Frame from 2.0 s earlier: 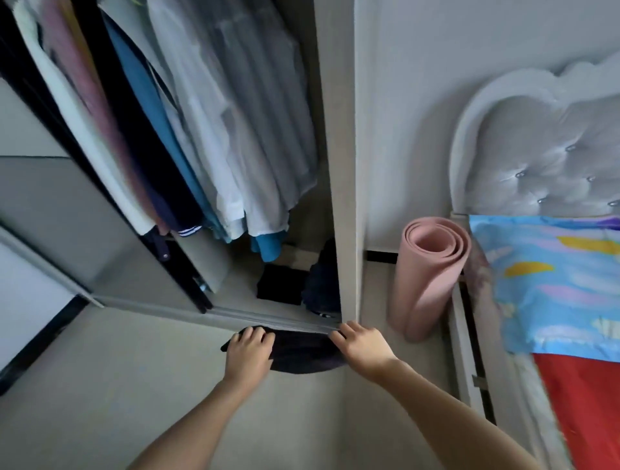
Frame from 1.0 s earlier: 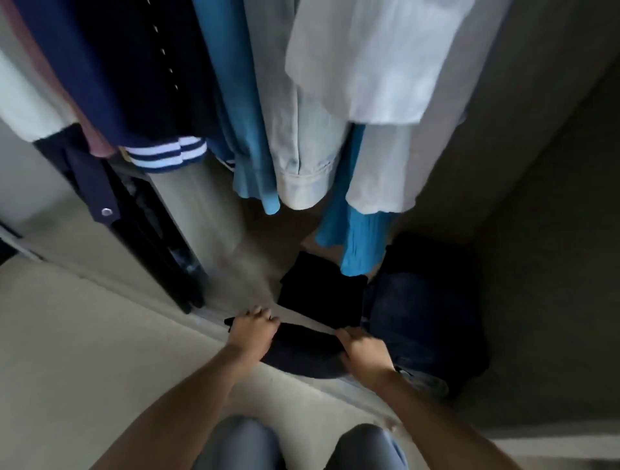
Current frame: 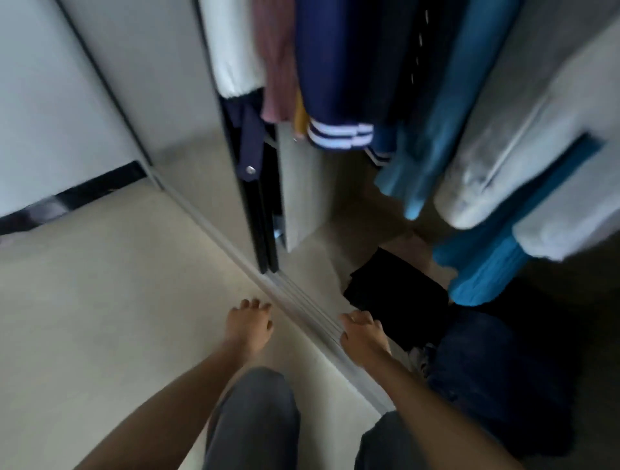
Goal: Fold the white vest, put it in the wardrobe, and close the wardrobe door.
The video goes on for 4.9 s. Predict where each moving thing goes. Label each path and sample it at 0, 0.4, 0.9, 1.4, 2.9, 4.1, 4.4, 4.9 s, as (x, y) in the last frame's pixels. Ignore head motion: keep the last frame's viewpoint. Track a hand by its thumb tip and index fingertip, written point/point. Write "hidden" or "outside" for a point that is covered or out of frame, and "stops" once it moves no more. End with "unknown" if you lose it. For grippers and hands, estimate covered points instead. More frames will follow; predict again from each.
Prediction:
left hand: (270, 315)/(267, 302) outside unknown
right hand: (347, 326)/(341, 309) (45, 404)/(33, 373) unknown

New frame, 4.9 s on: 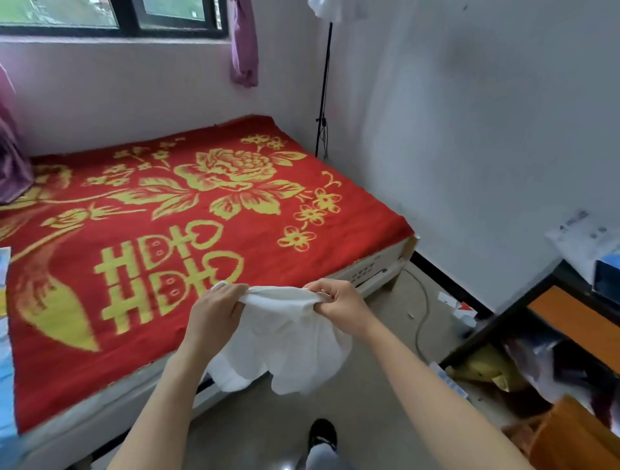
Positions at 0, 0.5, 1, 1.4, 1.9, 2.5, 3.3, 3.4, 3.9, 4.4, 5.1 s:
white sleeveless vest: (283, 336) (205, 234) (160, 213) (104, 197) (66, 182) (99, 175) (94, 168) (84, 170) (72, 181) (92, 163) (111, 163)
left hand: (234, 301)/(244, 294) (159, 192)/(156, 190) (98, 149)/(114, 151) (66, 118)/(78, 115) (24, 91)/(39, 90) outside (89, 100)/(77, 116) (75, 94)/(56, 106) outside outside (31, 104)/(33, 110)
right hand: (315, 306)/(302, 301) (227, 187)/(223, 186) (168, 163)/(167, 165) (129, 153)/(131, 157) (120, 183)/(134, 160) (98, 98)/(100, 104) (101, 98)/(107, 113) (107, 103)/(114, 118) (132, 175)/(120, 157) (133, 95)/(123, 90) (94, 91)/(85, 82)

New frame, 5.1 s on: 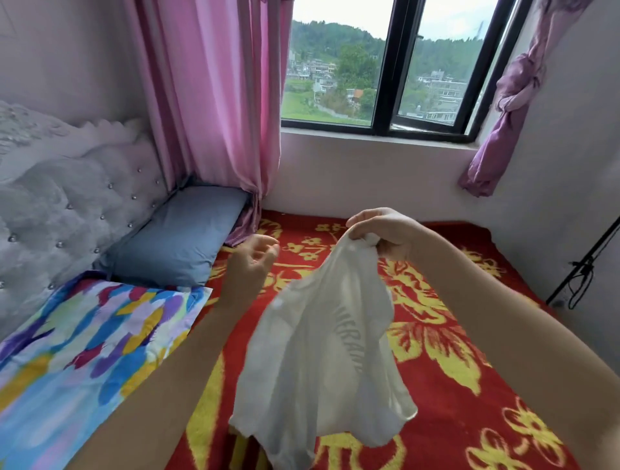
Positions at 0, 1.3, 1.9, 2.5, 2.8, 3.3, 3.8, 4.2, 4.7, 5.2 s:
white sleeveless vest: (327, 354) (313, 307) (308, 326) (301, 320) (302, 323) (297, 357) (295, 358) (298, 364) (306, 391) (307, 388)
left hand: (282, 245)/(280, 247) (228, 208)/(226, 212) (204, 234)/(205, 230) (252, 212)/(250, 213) (271, 252)/(251, 238) (236, 432)/(216, 418) (228, 428)/(223, 424) (212, 420)/(214, 419) outside outside
right hand: (349, 238)/(345, 228) (428, 221)/(435, 230) (447, 230)/(447, 236) (392, 240)/(392, 238) (361, 261)/(385, 259) (361, 415)/(363, 408) (374, 431)/(384, 432) (406, 435)/(407, 431) outside outside

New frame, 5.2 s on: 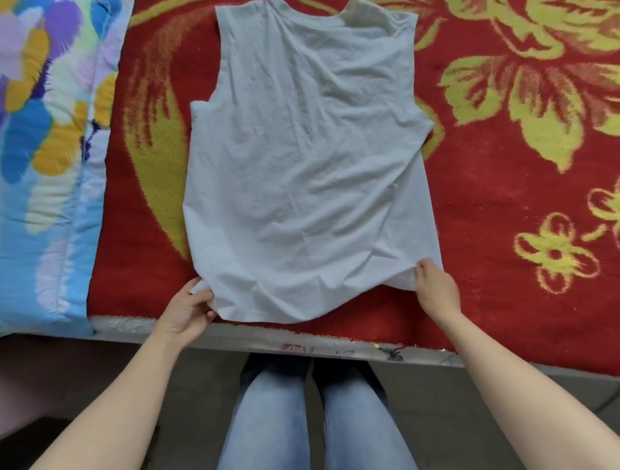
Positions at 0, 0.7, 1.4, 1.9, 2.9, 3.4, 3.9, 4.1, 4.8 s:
white sleeveless vest: (310, 165) (328, 168) (320, 201) (294, 272) (302, 236) (310, 202) (308, 200) (309, 183) (311, 185)
left hand: (216, 295)/(216, 275) (201, 288)/(198, 279) (148, 323)/(149, 313) (124, 425)/(137, 397) (219, 158)/(221, 153) (240, 122)/(231, 104) (243, 101)/(240, 106) (220, 67)/(219, 71) (233, 74)/(242, 78)
right hand: (424, 264)/(423, 266) (468, 289)/(470, 266) (506, 329)/(501, 315) (456, 455)/(448, 450) (430, 166)/(431, 155) (401, 130)/(409, 112) (400, 131)/(403, 129) (415, 102)/(417, 106) (417, 104)/(416, 107)

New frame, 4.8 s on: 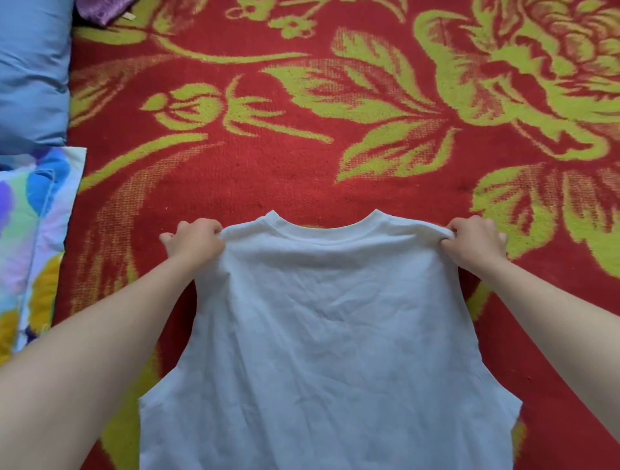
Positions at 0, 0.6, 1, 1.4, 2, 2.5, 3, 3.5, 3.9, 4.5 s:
white sleeveless vest: (329, 363) (334, 468) outside outside (328, 450) outside outside outside (328, 439) (325, 461)
left hand: (210, 235)/(223, 231) (166, 399)/(187, 388) (225, 467)/(257, 433) (195, 340)/(212, 293) (168, 269)/(170, 265) outside (133, 388)/(144, 352) (175, 365)/(190, 337) (140, 329)/(144, 323) outside
right hand: (451, 239)/(448, 239) (528, 393)/(512, 385) outside/(416, 440) (473, 346)/(463, 303) (500, 280)/(502, 281) outside (502, 396)/(480, 377) (478, 379)/(483, 395) (505, 343)/(515, 349) outside

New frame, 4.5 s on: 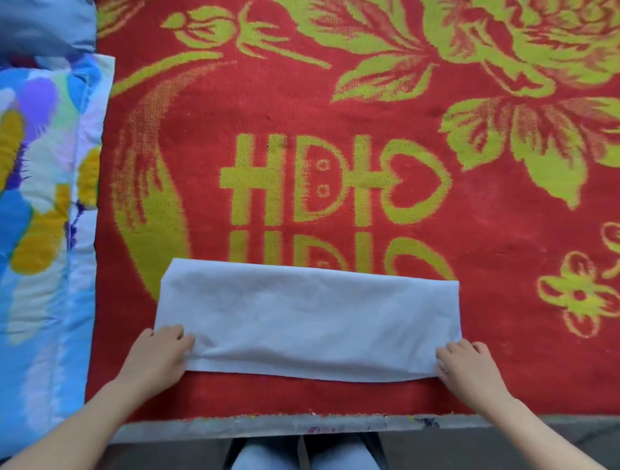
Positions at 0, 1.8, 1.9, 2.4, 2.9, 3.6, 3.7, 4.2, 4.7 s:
white sleeveless vest: (312, 322) (225, 317) (227, 316) (225, 312) (229, 340) outside outside outside outside
left hand: (171, 377)/(176, 361) (230, 421)/(237, 403) (209, 403)/(213, 376) (214, 394)/(218, 330) (175, 377)/(200, 354) outside outside outside outside
right hand: (446, 384)/(454, 378) (274, 380)/(269, 359) (271, 399)/(271, 354) (288, 339)/(263, 333) (317, 343)/(278, 335) outside outside outside outside

